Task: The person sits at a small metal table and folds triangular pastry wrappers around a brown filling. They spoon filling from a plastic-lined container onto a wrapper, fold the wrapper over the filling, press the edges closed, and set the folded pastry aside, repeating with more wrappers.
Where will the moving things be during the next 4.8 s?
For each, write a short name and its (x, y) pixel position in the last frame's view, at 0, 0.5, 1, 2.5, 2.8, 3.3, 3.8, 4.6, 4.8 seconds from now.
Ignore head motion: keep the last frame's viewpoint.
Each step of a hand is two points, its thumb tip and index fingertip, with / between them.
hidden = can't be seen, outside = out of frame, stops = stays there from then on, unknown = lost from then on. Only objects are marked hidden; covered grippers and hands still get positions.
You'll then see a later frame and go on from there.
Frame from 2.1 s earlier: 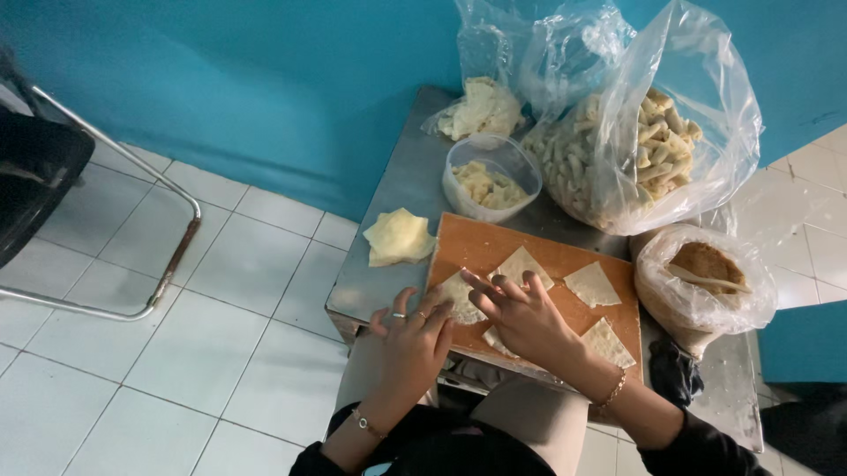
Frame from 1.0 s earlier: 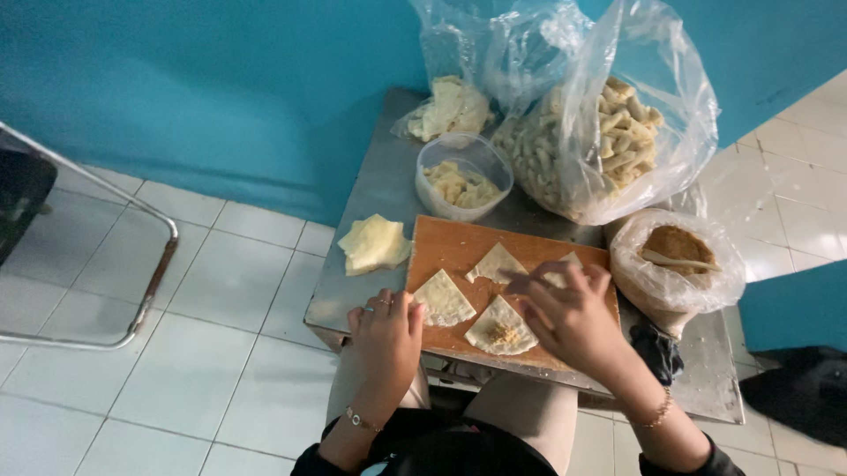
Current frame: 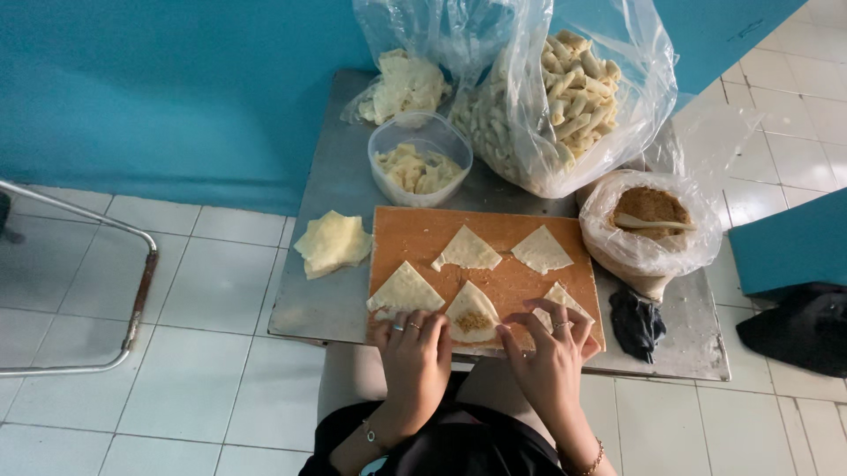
triangular pastry wrapper: (471, 315) (465, 315) (465, 311) (468, 304) (468, 305) (469, 302) (468, 302) (468, 298) (466, 293)
left hand: (446, 331)/(444, 324) (442, 333)/(428, 325) (444, 324)/(442, 310) (467, 327)/(460, 314) (468, 325)/(461, 304) (467, 328)/(464, 317) (468, 321)/(461, 316) (457, 319)/(461, 307) (456, 312)/(459, 297)
right hand: (500, 333)/(508, 321) (487, 328)/(511, 299) (480, 329)/(503, 295) (479, 345)/(479, 301) (480, 327)/(482, 295) (486, 333)/(482, 320) (485, 325)/(477, 316) (483, 321)/(473, 311) (482, 314)/(468, 302)

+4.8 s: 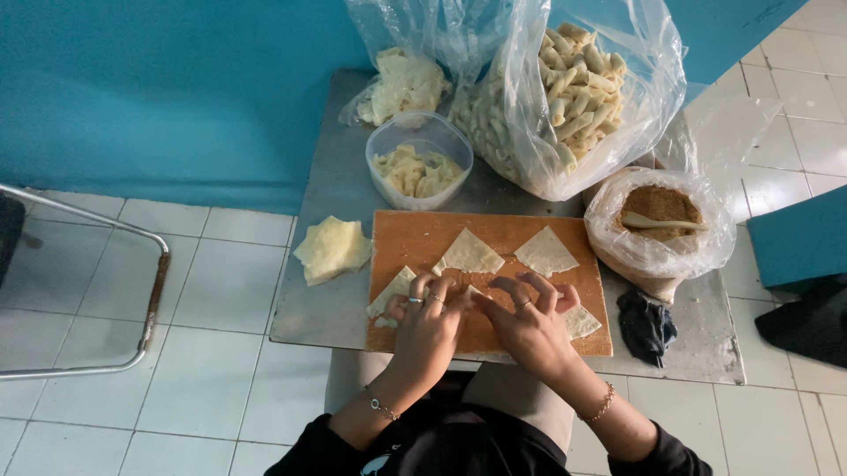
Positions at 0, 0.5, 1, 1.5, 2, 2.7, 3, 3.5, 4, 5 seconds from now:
triangular pastry wrapper: (472, 294) (471, 283) (470, 277) (620, 106) hidden hidden hidden hidden hidden hidden
triangular pastry wrapper: (577, 319) (577, 319) (577, 319) (577, 319) (573, 312) (503, 325) stops
cream plastic spoon: (662, 222) (662, 222) (662, 222) (660, 217) (658, 213) (652, 215) (667, 215) (626, 264) (518, 315) (521, 315)
left hand: (464, 312)/(466, 296) (457, 299)/(462, 285) (456, 289)/(457, 275) (522, 311)/(502, 289) (544, 313)/(540, 308) (473, 322)/(474, 308) (471, 316)/(468, 296) (466, 323)/(463, 301) (465, 329)/(471, 311) (481, 327)/(471, 305)
right hand: (491, 312)/(476, 301) (479, 302)/(468, 283) (473, 289)/(466, 269) (594, 157)/(653, 108) (673, 223)/(693, 213) (669, 212)/(676, 209) (709, 219)/(712, 218) (675, 277)/(673, 268) (557, 319)/(550, 310) (559, 316)/(554, 310)

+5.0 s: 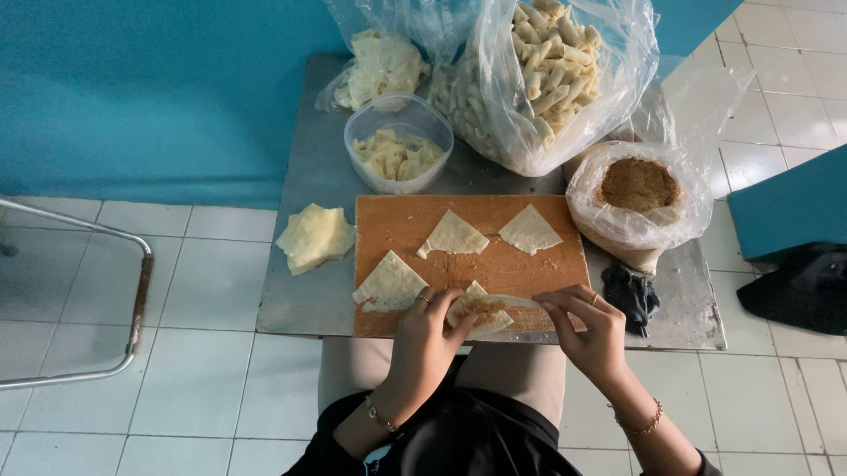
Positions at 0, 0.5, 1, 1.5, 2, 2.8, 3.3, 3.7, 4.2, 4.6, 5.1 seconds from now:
cream plastic spoon: (510, 301) (487, 231) (485, 232) (488, 229) (691, 204) (642, 207) stops
left hand: (470, 316)/(459, 295) (463, 321)/(457, 304) (464, 325)/(458, 306) (466, 325)/(458, 304) (459, 330)/(457, 306) (481, 343)/(484, 311) (475, 337)/(491, 308) (475, 317)/(474, 304) (470, 319)/(469, 312) stops
right hand: (547, 301)/(541, 295) (526, 237)/(518, 228) (530, 245)/(515, 233) (525, 236)/(515, 226) (732, 233)/(730, 228) (496, 341)/(506, 319) (485, 344)/(506, 297) (490, 324)/(493, 301) (486, 324)/(489, 303) (498, 337)/(523, 309) (497, 337)/(546, 306)

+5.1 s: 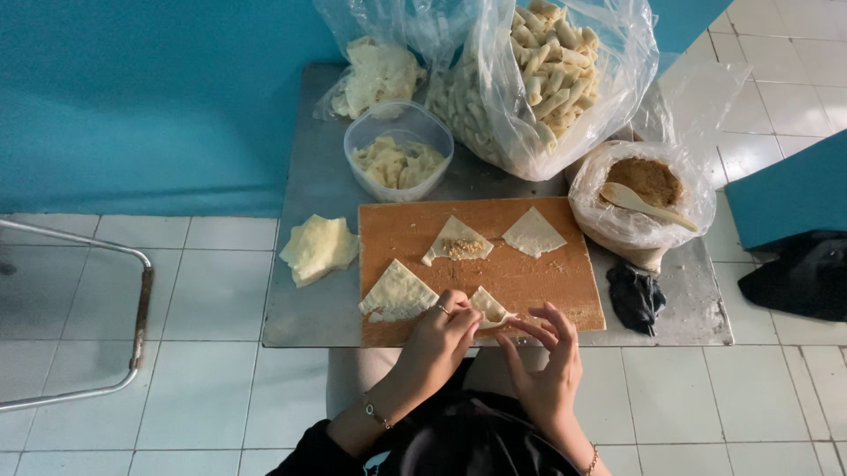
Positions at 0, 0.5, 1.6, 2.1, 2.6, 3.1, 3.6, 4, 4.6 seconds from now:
left hand: (478, 326)/(478, 317) (478, 327)/(483, 314) (482, 329)/(481, 323) (483, 328)/(481, 322) (484, 328)/(485, 320) (474, 320)/(476, 313) (469, 334)/(469, 327) (467, 323)/(464, 318) (459, 330)/(471, 313)
right hand: (501, 339)/(549, 306) (490, 336)/(532, 298) (524, 354)/(540, 312) (498, 331)/(503, 323) (507, 332)/(496, 323) (500, 337)/(492, 328) (492, 335)/(488, 322) (492, 327)/(486, 316) (494, 317)/(489, 297)

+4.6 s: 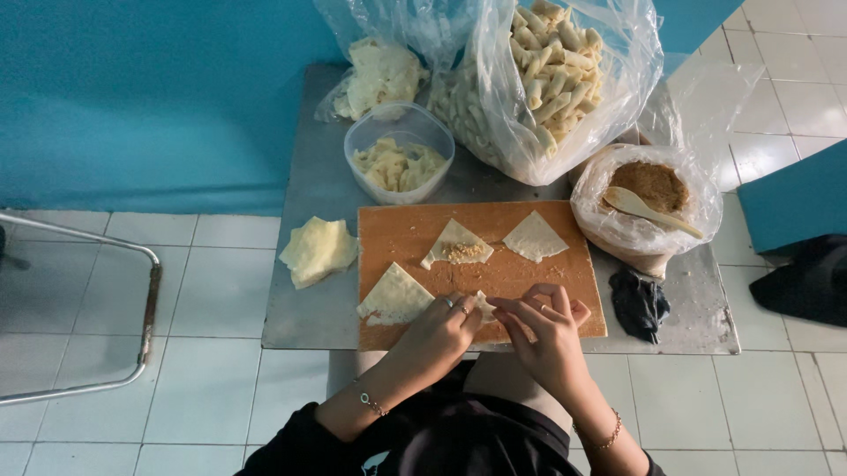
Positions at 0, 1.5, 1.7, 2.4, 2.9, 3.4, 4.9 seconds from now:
triangular pastry wrapper: (483, 307) (483, 298) (484, 296) (469, 286) (659, 32) hidden hidden
left hand: (462, 332)/(475, 315) (471, 309)/(472, 298) (466, 306)/(472, 295) (442, 294)/(442, 276) (386, 299)/(376, 287) (428, 258)/(418, 249) (456, 258)/(465, 236)
right hand: (497, 320)/(492, 299) (489, 312)/(481, 297) (493, 310)/(482, 295) (473, 293)/(468, 277) (648, 57)/(662, 33) (498, 249)/(503, 234) (484, 250)/(484, 205)

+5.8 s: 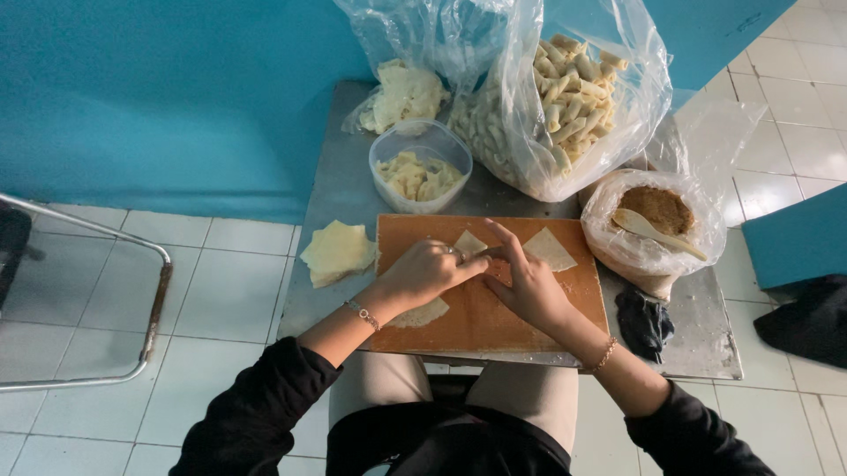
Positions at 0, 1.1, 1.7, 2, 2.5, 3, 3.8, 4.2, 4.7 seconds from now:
left hand: (465, 271)/(481, 262) (470, 265)/(477, 249) (479, 263)/(470, 254) (483, 251)/(470, 252) (469, 264)/(474, 254) (466, 261)/(469, 248) (458, 250)/(455, 244) (454, 250)/(455, 247) (443, 244)/(446, 241)
right hand: (481, 281)/(491, 220) (482, 270)/(479, 235) (476, 256)/(476, 247) (486, 265)/(483, 259) (483, 268)/(480, 264) (484, 269)/(478, 258) (484, 264)/(474, 251) (478, 259)/(472, 249) (480, 258)/(469, 241)

